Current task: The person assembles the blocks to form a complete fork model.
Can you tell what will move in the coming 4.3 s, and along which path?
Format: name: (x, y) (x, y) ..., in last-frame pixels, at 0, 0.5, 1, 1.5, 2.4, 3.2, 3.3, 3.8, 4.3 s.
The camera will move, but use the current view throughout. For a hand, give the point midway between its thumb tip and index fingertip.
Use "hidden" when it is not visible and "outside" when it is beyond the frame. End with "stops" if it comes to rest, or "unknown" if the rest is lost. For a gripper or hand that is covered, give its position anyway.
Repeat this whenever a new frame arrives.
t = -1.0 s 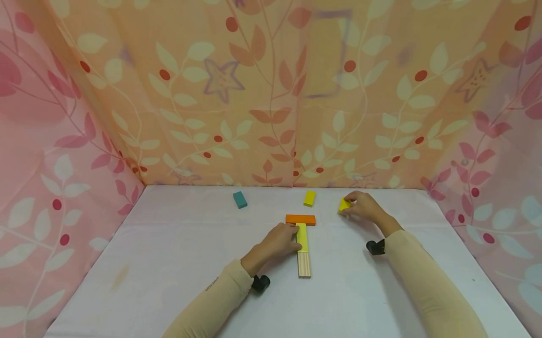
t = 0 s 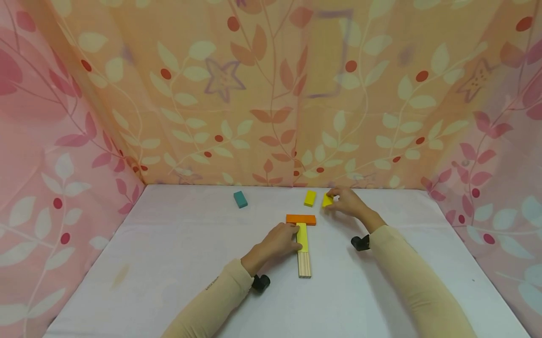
small yellow block: (327, 202) (320, 204) (318, 206) (316, 207) stops
right hand: (325, 203) (317, 206) (316, 207) (314, 208) stops

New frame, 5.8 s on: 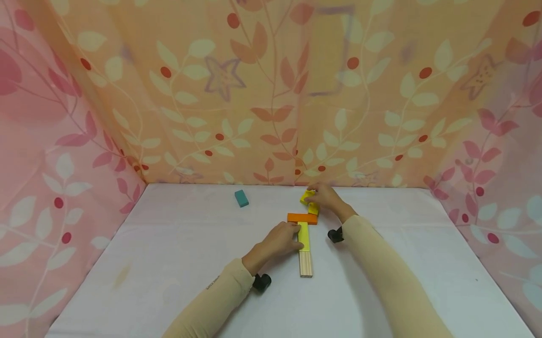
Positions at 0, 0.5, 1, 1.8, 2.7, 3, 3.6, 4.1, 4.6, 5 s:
small yellow block: (307, 197) (306, 198) (305, 198) (303, 198) (302, 205) stops
right hand: (305, 197) (302, 198) (302, 199) (299, 199) (297, 207) stops

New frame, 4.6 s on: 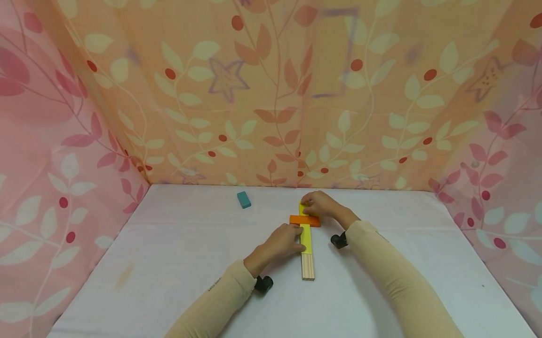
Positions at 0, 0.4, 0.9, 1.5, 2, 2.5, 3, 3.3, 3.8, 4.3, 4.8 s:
left hand: (303, 248) (303, 248) (304, 246) (305, 244) (304, 243) (304, 243) (304, 243) (304, 245) (303, 240) (300, 237) (278, 215)
right hand: (301, 209) (301, 210) (302, 209) (305, 201) (309, 208) (306, 224) (305, 239) (304, 243) stops

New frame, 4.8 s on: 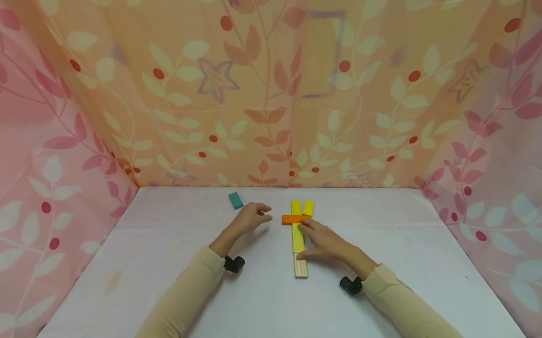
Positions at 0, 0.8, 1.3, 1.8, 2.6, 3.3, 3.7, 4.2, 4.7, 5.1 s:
teal block: (235, 200) (235, 200) (235, 199) (236, 200) (236, 200) (237, 200) (239, 200) (249, 202) (257, 204) (267, 201)
left hand: (270, 215) (236, 194) (235, 197) (235, 199) (236, 200) (235, 199) (238, 200) (248, 203) (257, 203) (267, 202)

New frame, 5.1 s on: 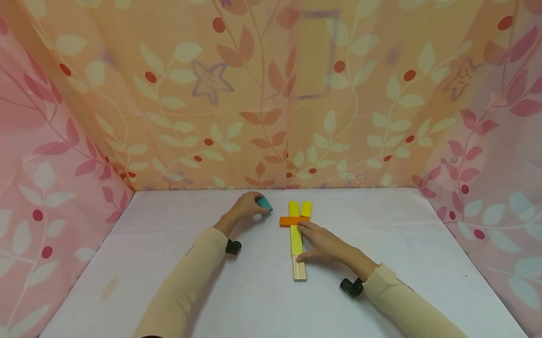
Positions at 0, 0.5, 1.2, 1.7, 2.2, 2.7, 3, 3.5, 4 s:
teal block: (264, 204) (274, 206) (279, 207) stops
left hand: (264, 205) (274, 206) (280, 208) stops

